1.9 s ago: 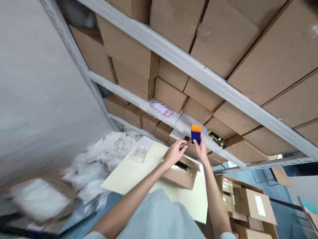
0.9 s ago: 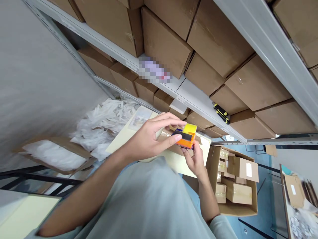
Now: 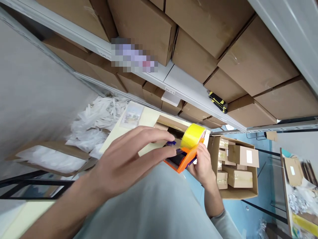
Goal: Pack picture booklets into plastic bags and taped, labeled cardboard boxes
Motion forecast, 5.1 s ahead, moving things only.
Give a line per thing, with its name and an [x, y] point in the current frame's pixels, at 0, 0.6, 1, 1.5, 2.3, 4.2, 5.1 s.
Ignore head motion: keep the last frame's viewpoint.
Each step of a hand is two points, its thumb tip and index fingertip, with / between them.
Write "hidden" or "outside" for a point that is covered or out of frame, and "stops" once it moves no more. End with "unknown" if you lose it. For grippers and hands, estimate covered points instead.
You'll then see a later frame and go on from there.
orange and blue tape dispenser: [185, 150] [191, 149] [190, 136] [183, 134] [179, 136] [200, 144] [192, 86]
small brown cardboard box: [169, 130] [169, 130] [169, 130] [169, 130] [172, 135] [179, 136] [173, 136]
left hand: [165, 149]/[179, 154] [134, 127]/[133, 130] [148, 126]/[147, 129] [150, 122]/[148, 126] [157, 127]/[155, 126] [174, 143]/[171, 121] [195, 116]/[195, 96]
right hand: [188, 156]/[185, 153] [196, 157]/[197, 154] [192, 140]/[194, 139] [183, 139]/[188, 139] [178, 140]/[182, 141] [200, 151]/[199, 149] [196, 95]/[195, 92]

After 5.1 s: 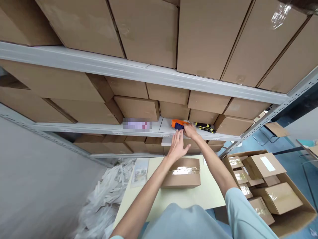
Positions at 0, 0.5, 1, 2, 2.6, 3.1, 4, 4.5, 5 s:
small brown cardboard box: [181, 173] [181, 173] [182, 171] [180, 176] [182, 168] [184, 168] [182, 179] [182, 182] [180, 175]
left hand: [190, 145]/[183, 130] [165, 170]/[158, 162] [175, 169]/[166, 169] [160, 192]/[161, 188] [157, 175]/[161, 177] [173, 169]/[172, 166] [172, 182]/[162, 173] [179, 195]/[162, 177] [140, 183]/[139, 179]
right hand: [184, 130]/[183, 127] [198, 154]/[201, 146] [197, 168]/[203, 164] [201, 186]/[198, 187] [204, 172]/[199, 174] [197, 171]/[194, 168] [200, 174]/[202, 169] [198, 172]/[200, 171] [150, 186]/[151, 180]

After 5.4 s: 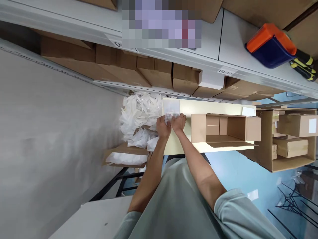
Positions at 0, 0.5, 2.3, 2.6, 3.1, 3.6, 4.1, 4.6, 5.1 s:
small brown cardboard box: [225, 130] [225, 130] [225, 130] [228, 128] [231, 134] [230, 134] [227, 129] [226, 127] [226, 126]
picture booklet in clear plastic bag: [171, 110] [158, 116] [216, 126] [218, 128] [218, 128] [218, 128] hidden hidden hidden
left hand: [168, 121]/[166, 115] [159, 122]/[159, 122] [216, 132]/[216, 123] [214, 140]/[195, 127] [217, 149]/[218, 135] [225, 148]/[221, 133] [222, 128]/[215, 117] [215, 122]/[203, 111] [216, 122]/[203, 112]
right hand: [174, 116]/[179, 113] [170, 128]/[166, 121] [231, 128]/[226, 123] [250, 129]/[245, 120] [249, 125]/[247, 114] [250, 119]/[243, 112] [240, 125]/[237, 124] [240, 125]/[235, 122] [240, 124]/[235, 121]

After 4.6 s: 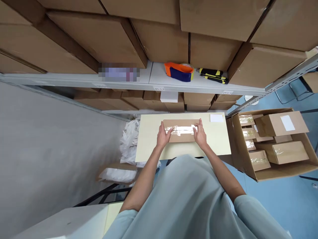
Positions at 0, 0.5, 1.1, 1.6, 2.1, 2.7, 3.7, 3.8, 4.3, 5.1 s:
orange and blue tape dispenser: [179, 72] [179, 72] [179, 72] [179, 72] [179, 72] [179, 72] [177, 68] [175, 71] [179, 132] [181, 152]
small brown cardboard box: [182, 131] [181, 131] [182, 130] [183, 131] [182, 131] [186, 134] [190, 132] stops
left hand: [172, 128]/[163, 121] [170, 127]/[163, 121] [171, 127]/[164, 122] [171, 127]/[163, 122] [171, 127]/[164, 121] [174, 133]/[167, 127] [177, 104]/[174, 95] [174, 111]/[173, 104] [172, 146]/[173, 142] [170, 160]/[166, 157]
right hand: [194, 128]/[193, 126] [194, 127]/[193, 126] [195, 126]/[194, 125] [196, 126]/[194, 124] [195, 127]/[194, 126] [201, 128]/[199, 127] [183, 79]/[182, 71] [181, 83]/[181, 74] [174, 146]/[175, 136] [185, 162]/[188, 157]

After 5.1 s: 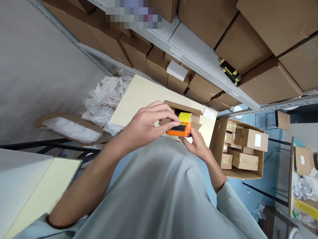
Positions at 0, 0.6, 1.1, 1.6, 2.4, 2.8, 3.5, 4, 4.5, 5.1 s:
orange and blue tape dispenser: [181, 126] [197, 130] [193, 111] [187, 117] [188, 118] [189, 119] [211, 125] [207, 122] [210, 55] [202, 53]
left hand: [178, 126]/[174, 121] [148, 112]/[147, 114] [155, 110]/[155, 113] [154, 109]/[154, 113] [170, 118]/[163, 105] [179, 123]/[172, 106] [181, 123]/[172, 106] [181, 119]/[174, 107] [207, 66]/[212, 60] [162, 100]/[162, 95]
right hand: [179, 138]/[181, 135] [195, 134]/[197, 132] [190, 113]/[196, 115] [184, 116]/[189, 120] [182, 119]/[190, 121] [185, 121]/[193, 123] [209, 128]/[215, 129] [207, 123]/[208, 122] [212, 67]/[213, 63] [204, 95]/[210, 88]

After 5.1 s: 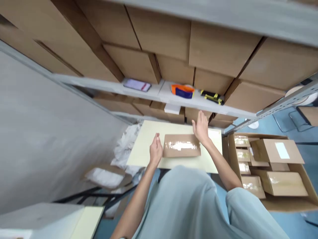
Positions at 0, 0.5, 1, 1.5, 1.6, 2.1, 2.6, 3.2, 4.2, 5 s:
orange and blue tape dispenser: [182, 91] [182, 91] [182, 91] [182, 91] [182, 91] [182, 91] [182, 91] [180, 91] [202, 146] [201, 159]
small brown cardboard box: [182, 145] [183, 144] [183, 147] [171, 137] [169, 139] [167, 136] [162, 139] [166, 139] stops
left hand: [159, 137]/[160, 132] [181, 142]/[164, 142] [167, 146]/[167, 144] [155, 148]/[156, 146] [154, 151]/[155, 149] [151, 150]/[152, 145] [152, 145]/[151, 136] [169, 120]/[166, 111] [200, 141]/[196, 129] [174, 145]/[173, 146]
right hand: [193, 121]/[198, 113] [190, 143]/[202, 138] [197, 143]/[199, 143] [189, 151]/[189, 149] [186, 153]/[186, 151] [179, 149]/[183, 147] [176, 144]/[182, 143] [181, 96]/[182, 93] [199, 158]/[194, 151] [205, 163]/[206, 162]

